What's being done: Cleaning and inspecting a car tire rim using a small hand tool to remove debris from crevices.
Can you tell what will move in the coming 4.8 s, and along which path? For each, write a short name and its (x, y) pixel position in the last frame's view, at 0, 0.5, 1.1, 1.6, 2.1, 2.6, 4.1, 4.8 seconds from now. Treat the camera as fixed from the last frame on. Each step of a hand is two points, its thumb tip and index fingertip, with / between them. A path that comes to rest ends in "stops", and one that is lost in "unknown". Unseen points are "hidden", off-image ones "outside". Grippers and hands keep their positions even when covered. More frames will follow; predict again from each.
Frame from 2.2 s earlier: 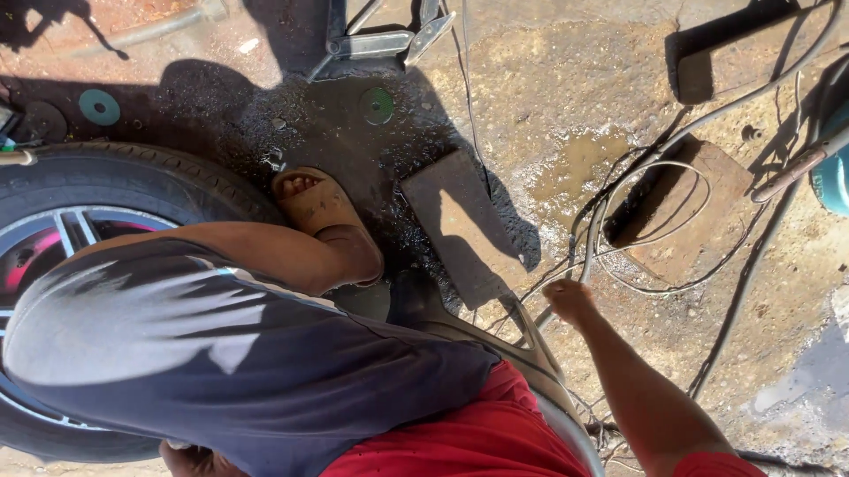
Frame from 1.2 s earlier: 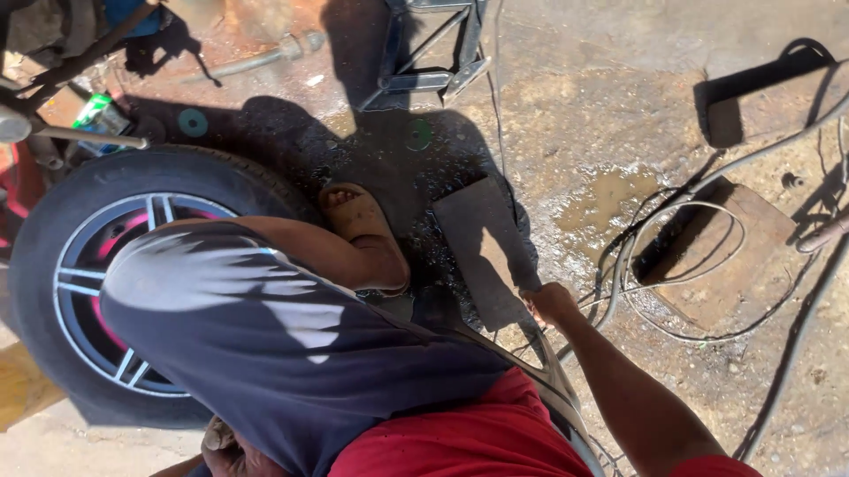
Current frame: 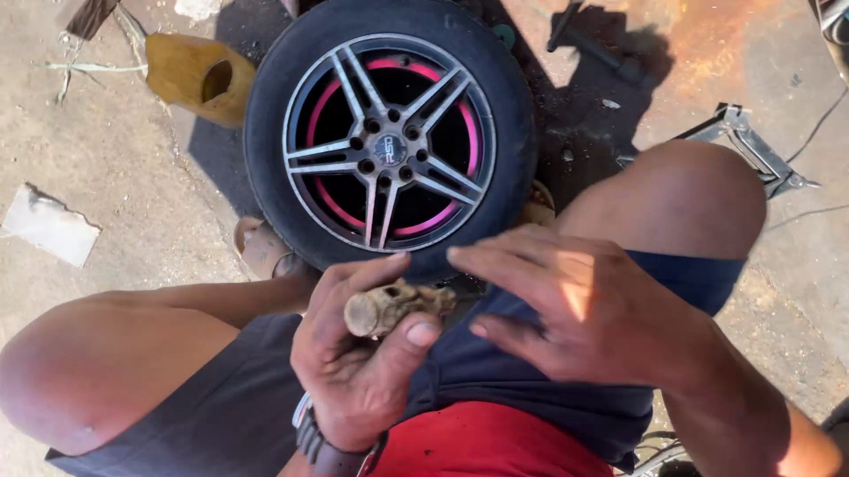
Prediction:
car tire on silver and pink alloy rim: (390, 143) (398, 136) (429, 152) (436, 156) (434, 167) (417, 162) (280, 156) (250, 149)
screwdriver with worn pale handle: (393, 307) (399, 142) (504, 91) (523, 77) (473, 93) (465, 123) (452, 103) (484, 157)
left hand: (430, 318)/(394, 258) (255, 219)/(254, 216) (267, 220)/(267, 242) (286, 227)/(303, 229) (295, 220)/(303, 216) (264, 217)/(270, 230) (57, 106)/(91, 174) (35, 97)/(52, 103)
right hand: (492, 333)/(463, 259) (413, 155)/(415, 150) (499, 106)/(506, 98) (511, 91)/(538, 81) (477, 108)/(479, 90) (451, 131)/(475, 130) (442, 109)/(439, 137) (442, 143)/(444, 140)

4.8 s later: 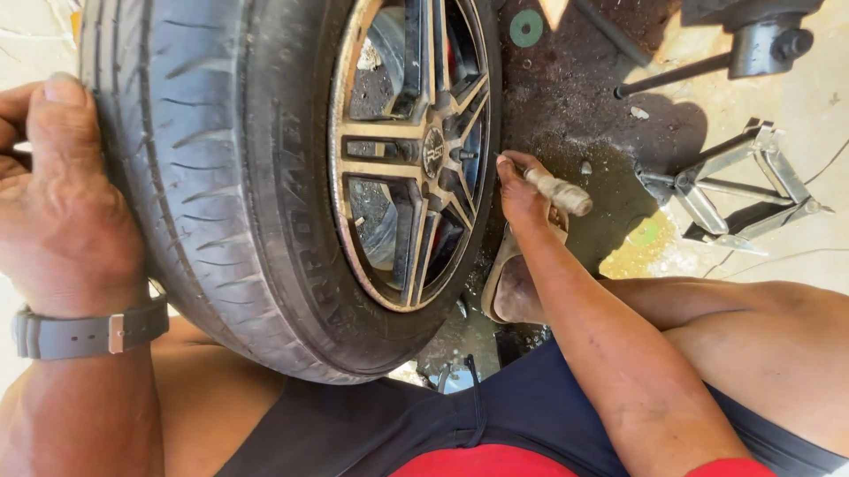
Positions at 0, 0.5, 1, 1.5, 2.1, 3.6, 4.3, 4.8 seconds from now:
car tire on silver and pink alloy rim: (305, 159) (291, 154) (301, 154) (304, 153) (304, 153) (322, 136) (325, 147) (332, 150)
screwdriver with worn pale handle: (547, 186) (564, 167) (559, 159) stops
left hand: (46, 93)/(64, 94) (27, 99)/(80, 127) (41, 100)/(61, 105) (44, 94)/(59, 97) (43, 86)/(61, 94) (67, 78)/(67, 83) (70, 82)/(70, 90) (79, 89)/(82, 102)
right hand: (502, 161)/(503, 157) (521, 153)/(507, 153) (509, 145)/(507, 136) (519, 146)/(506, 143) (518, 145)/(504, 146) (494, 152)/(496, 149) stops

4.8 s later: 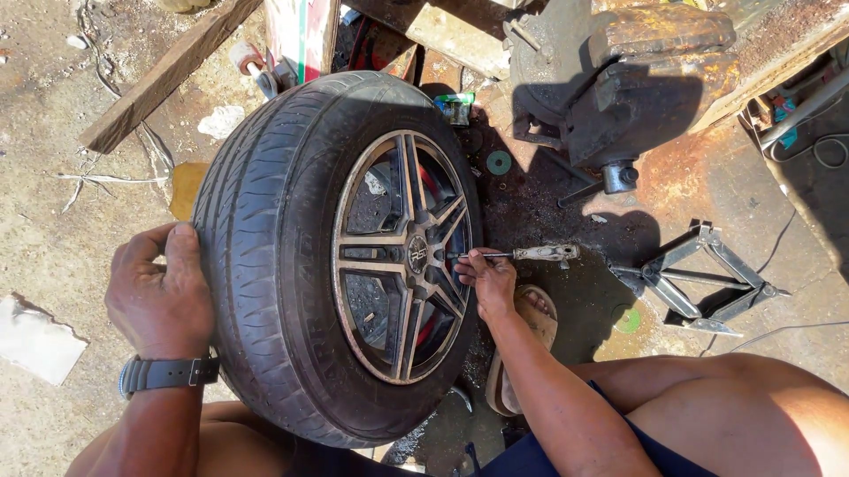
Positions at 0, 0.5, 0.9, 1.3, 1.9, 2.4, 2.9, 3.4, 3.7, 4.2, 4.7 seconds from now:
car tire on silver and pink alloy rim: (337, 257) (335, 260) (340, 265) (345, 266) (344, 273) stops
left hand: (179, 229)/(177, 236) (178, 231)/(176, 238) (185, 231)/(184, 238) (188, 236)/(185, 238) (190, 240)/(189, 246) (187, 240)/(184, 241) (188, 238)/(187, 239) (186, 243)/(184, 248) (188, 240)/(185, 246) (192, 241)/(190, 246) (211, 247)/(200, 242)

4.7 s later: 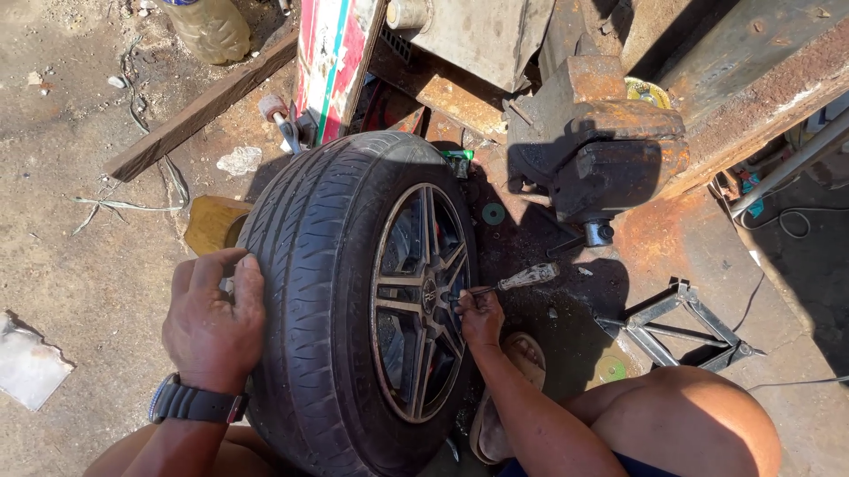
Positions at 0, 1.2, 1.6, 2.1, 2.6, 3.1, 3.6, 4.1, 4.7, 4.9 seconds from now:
screwdriver with worn pale handle: (509, 282) (517, 284) (513, 286) (516, 290) (521, 289) (526, 292) (529, 287) (527, 294) stops
left hand: (248, 264)/(237, 259) (284, 286)/(270, 272) (322, 415)/(319, 392) outside outside (281, 221)/(270, 218) (275, 219)/(277, 217) stops
right hand: (464, 297)/(468, 291) (468, 298)/(472, 294) (468, 294)/(472, 290) (471, 290)/(471, 290) (477, 291)/(479, 284) (476, 284)/(472, 286) (479, 282)/(475, 286) (470, 285)/(471, 287) stops

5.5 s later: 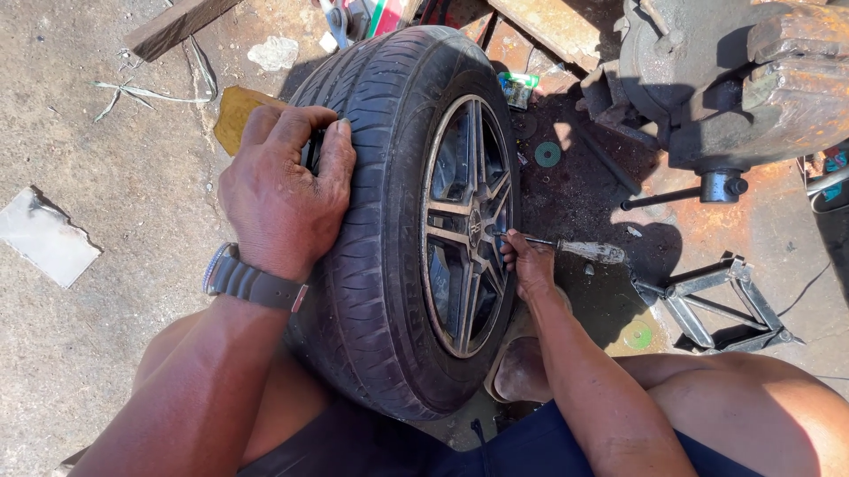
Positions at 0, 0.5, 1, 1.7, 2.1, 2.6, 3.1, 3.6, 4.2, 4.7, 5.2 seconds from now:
screwdriver with worn pale handle: (568, 246) (570, 248) (570, 248) (568, 243) (571, 235) stops

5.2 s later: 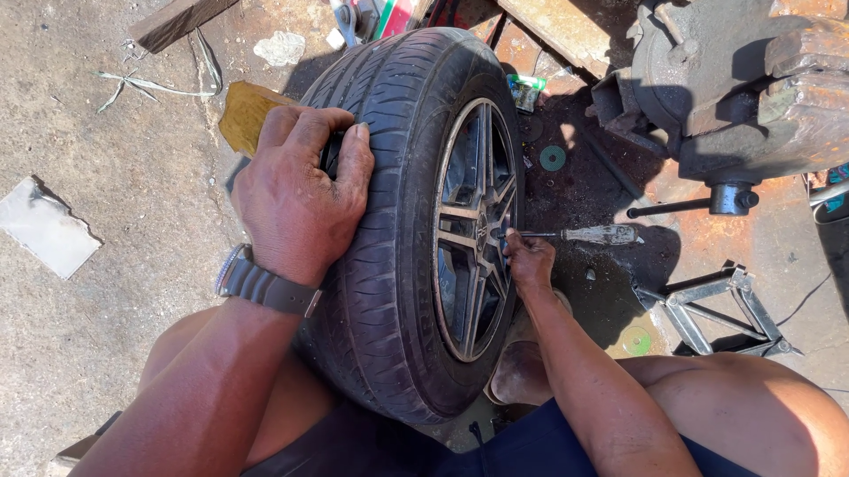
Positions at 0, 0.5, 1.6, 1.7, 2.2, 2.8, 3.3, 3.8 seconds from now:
car tire on silver and pink alloy rim: (407, 227) (380, 233) (375, 235) (372, 238) (405, 229) (417, 229) stops
screwdriver with worn pale handle: (573, 235) (576, 230) (593, 225) (595, 226) (579, 243) (573, 248) stops
left hand: (359, 132)/(346, 127) (367, 131)/(351, 116) (374, 155)/(359, 131) (370, 156)/(357, 131) (373, 157)/(362, 140) (370, 150)/(365, 141) stops
right hand: (512, 234)/(509, 241) (515, 230)/(513, 249) (528, 226)/(528, 237) (529, 228)/(529, 239) (515, 243)/(512, 253) (517, 238)/(508, 245) stops

